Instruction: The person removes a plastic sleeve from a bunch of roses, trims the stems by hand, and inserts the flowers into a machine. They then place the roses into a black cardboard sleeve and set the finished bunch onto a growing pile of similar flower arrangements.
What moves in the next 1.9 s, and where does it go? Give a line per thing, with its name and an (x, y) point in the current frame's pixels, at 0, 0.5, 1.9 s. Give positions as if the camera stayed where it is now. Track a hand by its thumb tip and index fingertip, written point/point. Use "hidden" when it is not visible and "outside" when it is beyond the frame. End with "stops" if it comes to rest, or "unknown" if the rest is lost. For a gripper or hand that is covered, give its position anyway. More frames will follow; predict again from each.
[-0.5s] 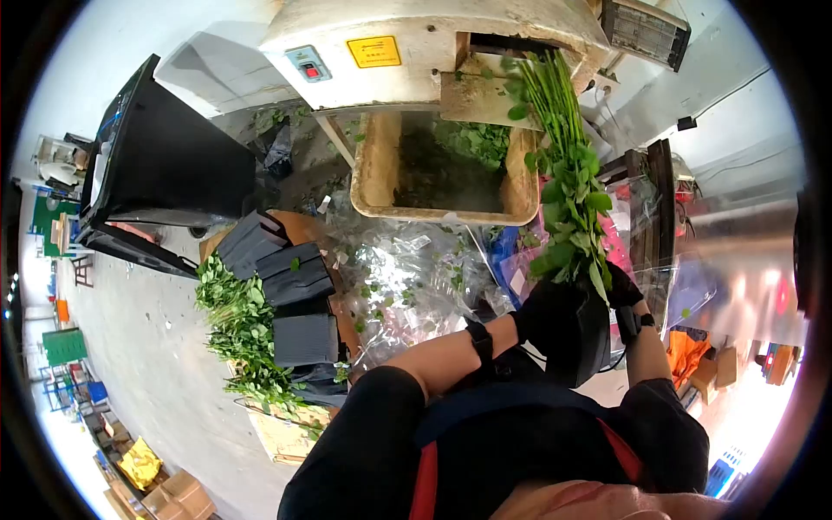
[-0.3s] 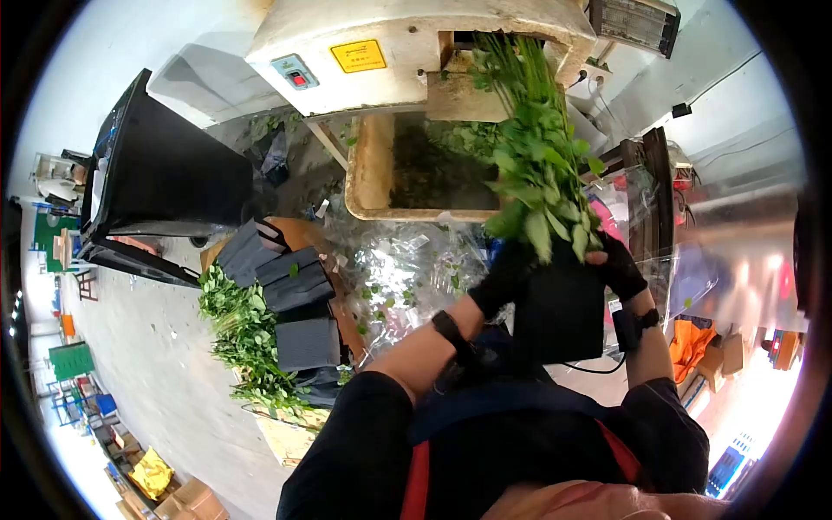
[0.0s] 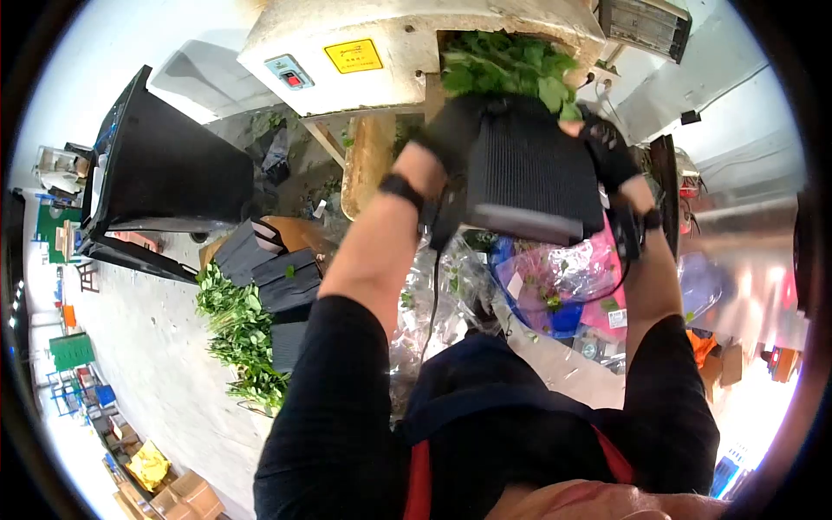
rose bunch in black cardboard sleeves: (526, 130) (502, 205) (323, 493)
left hand: (505, 122)/(505, 110) (480, 193)/(485, 177) (373, 507)/(363, 512)
right hand: (575, 139)/(563, 123) (536, 217)/(538, 197) (333, 495)/(336, 489)

